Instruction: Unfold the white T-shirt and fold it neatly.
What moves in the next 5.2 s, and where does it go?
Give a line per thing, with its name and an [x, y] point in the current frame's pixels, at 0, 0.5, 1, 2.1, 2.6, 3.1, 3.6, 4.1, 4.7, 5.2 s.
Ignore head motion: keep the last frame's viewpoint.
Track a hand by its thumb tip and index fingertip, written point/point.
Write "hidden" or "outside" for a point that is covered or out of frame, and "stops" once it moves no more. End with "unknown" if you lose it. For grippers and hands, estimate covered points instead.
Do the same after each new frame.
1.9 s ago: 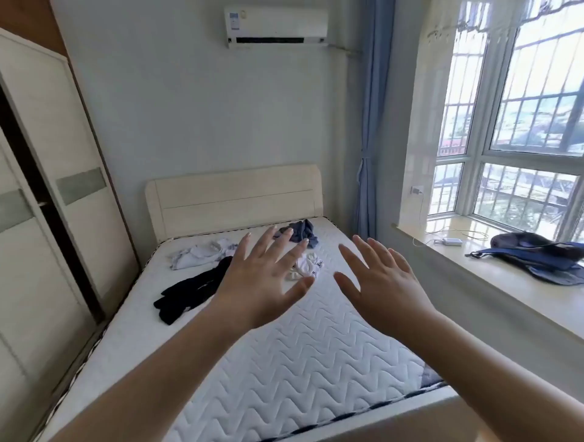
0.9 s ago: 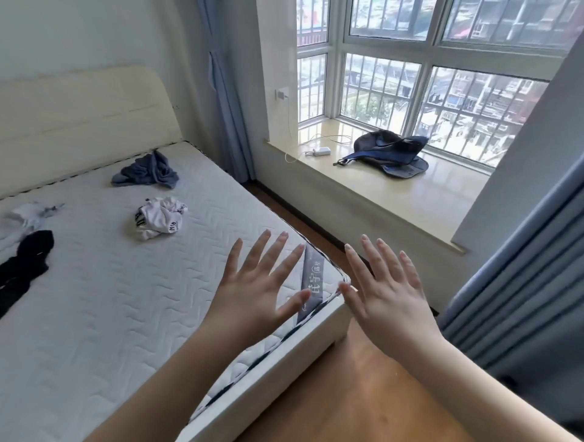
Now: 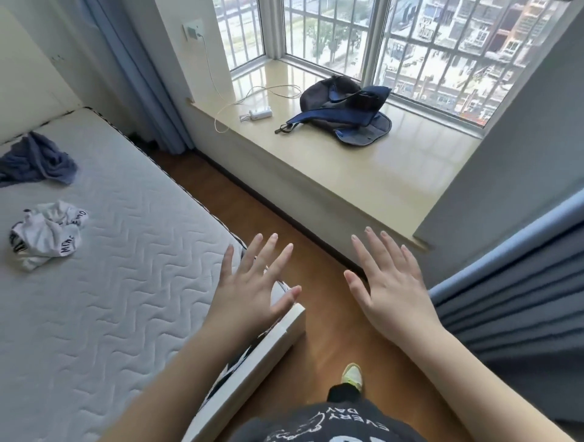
white T-shirt with black lettering: [48, 233] [48, 233] [48, 233] [48, 233] [48, 233] [48, 233] [48, 233] [48, 233] [46, 206] [49, 166]
left hand: [297, 284]/[289, 241] [317, 190]/[303, 167] [261, 132]/[245, 121] [128, 103]/[103, 108] [74, 129]/[49, 139] [48, 157]/[28, 167] [46, 193]/[24, 197] [63, 234]/[38, 238] [56, 202]/[54, 205] [76, 169]/[58, 159]
right hand: [350, 268]/[357, 229] [365, 170]/[360, 150] [289, 114]/[283, 100] [148, 85]/[138, 82] [81, 108]/[64, 106] [54, 140]/[35, 141] [50, 180]/[32, 184] [63, 214]/[42, 217] [67, 185]/[62, 187] [90, 170]/[67, 174]

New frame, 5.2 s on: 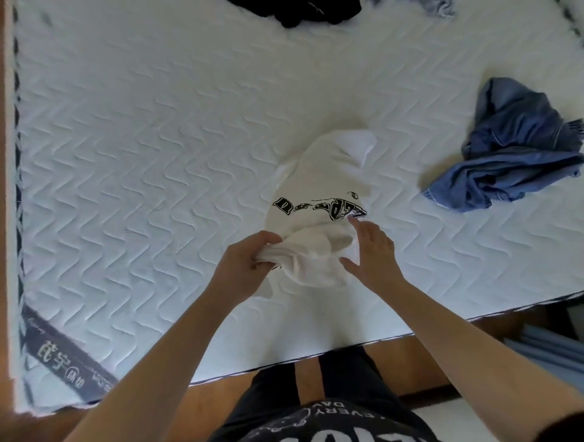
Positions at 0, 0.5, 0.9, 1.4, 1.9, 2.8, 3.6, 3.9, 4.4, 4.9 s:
white T-shirt with black lettering: [317, 215] [262, 269] [255, 291] [260, 293] [244, 302] [254, 286] [237, 277] [236, 277] [221, 257] [105, 219]
left hand: [271, 263]/[282, 247] [186, 320]/[184, 302] [167, 341]/[165, 332] [158, 344]/[158, 340] [160, 303]/[156, 322] [158, 288]/[149, 291] [138, 269]/[135, 274] [142, 271]/[128, 276] [107, 233]/[102, 236] outside
right hand: [341, 260]/[350, 222] [282, 309]/[307, 268] [312, 320]/[312, 325] [320, 305]/[326, 307] [321, 345]/[312, 321] [323, 316]/[324, 306] [307, 252]/[301, 253] [304, 238]/[301, 248] [339, 197]/[337, 194] outside/[407, 105]

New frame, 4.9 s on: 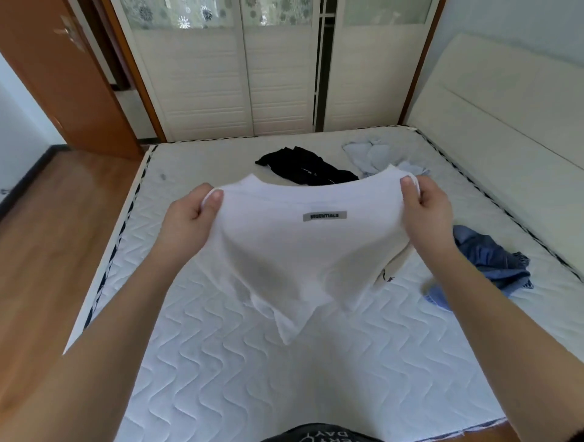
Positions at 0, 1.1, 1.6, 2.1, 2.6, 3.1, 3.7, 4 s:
white T-shirt with black lettering: [301, 244] [305, 288] [303, 271] [303, 279] [300, 280] [302, 276] [304, 283] [306, 284]
left hand: [219, 191]/[210, 214] [259, 219]/[256, 229] [268, 212]/[264, 207] [270, 319]/[257, 298] [253, 365]/[241, 360] [251, 341]/[247, 336] [246, 362]/[241, 350] [251, 344]/[249, 346]
right hand: [405, 180]/[414, 205] [349, 220]/[345, 226] [333, 216]/[332, 205] [344, 315]/[357, 308] [354, 358]/[369, 357] [355, 334]/[362, 330] [383, 350]/[373, 338] [371, 348]/[370, 330]

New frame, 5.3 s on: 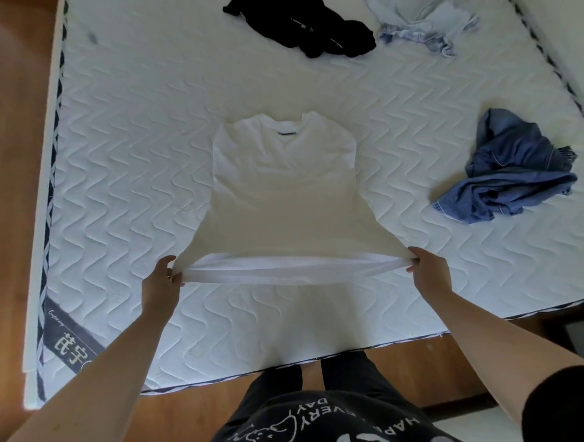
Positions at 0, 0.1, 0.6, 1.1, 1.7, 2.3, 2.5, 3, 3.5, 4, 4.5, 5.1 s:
white T-shirt with black lettering: [287, 202] [287, 204] [288, 201] [289, 102] [262, 67] outside outside [267, 97] [282, 186] [285, 206] [283, 206] [284, 211]
left hand: [176, 275]/[174, 259] [178, 279]/[175, 261] [181, 253]/[187, 240] [22, 46]/[45, 33] outside outside outside [126, 118]/[124, 116] [195, 272]/[184, 267] [195, 307]/[195, 306] [221, 302]/[221, 300] [233, 313]/[233, 313]
right hand: [420, 262]/[409, 251] [416, 261]/[405, 251] [400, 228]/[388, 216] [525, 6]/outside outside outside outside [410, 94]/[411, 94] [384, 244]/[385, 242] [391, 275]/[391, 276] [359, 280]/[360, 283] [350, 295]/[352, 298]

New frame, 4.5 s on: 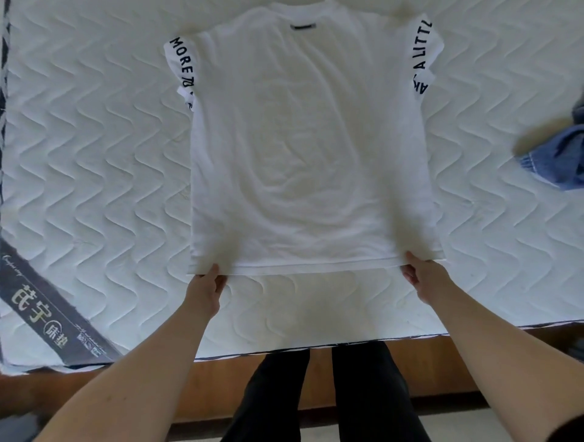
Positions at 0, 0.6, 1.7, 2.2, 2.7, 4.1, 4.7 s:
white T-shirt with black lettering: [308, 146] [310, 153] [312, 170] [314, 169] [314, 169] [305, 148] [303, 149]
left hand: [220, 265]/[219, 262] [234, 279]/[234, 280] [195, 305]/[191, 308] [192, 255]/[184, 254] [190, 146]/[182, 132] [161, 71]/[153, 93] [147, 91]/[140, 102]
right hand: [404, 253]/[405, 256] [389, 271]/[391, 274] [443, 282]/[444, 285] [387, 209]/[395, 198] [284, 133]/[288, 111] [233, 110]/[234, 80] [234, 112]/[235, 79]

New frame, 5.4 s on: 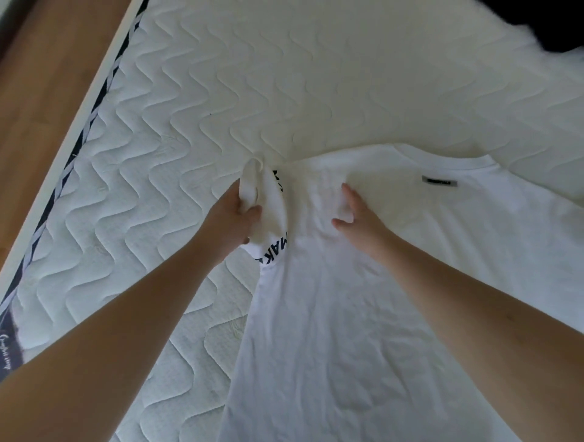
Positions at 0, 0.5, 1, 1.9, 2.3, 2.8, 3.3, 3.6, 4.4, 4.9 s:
white T-shirt with black lettering: [406, 310] [436, 315] [436, 322] [433, 325] [431, 323] [430, 325] [441, 333] [443, 336] [452, 329] [458, 332]
left hand: [257, 205]/[263, 187] [386, 223]/[394, 213] [417, 293]/[424, 274] [345, 157]/[345, 161] [355, 154]/[345, 146] [342, 192]/[326, 189] [332, 350]/[314, 352] outside/[278, 421] outside outside
right hand: [333, 219]/[343, 185] [402, 185]/[379, 191] [444, 217]/[434, 234] [432, 272]/[435, 268] [433, 273]/[434, 270] [431, 271]/[449, 275] [418, 312]/[423, 325] [402, 351]/[404, 364] [369, 429]/[368, 428] [376, 345]/[369, 356]

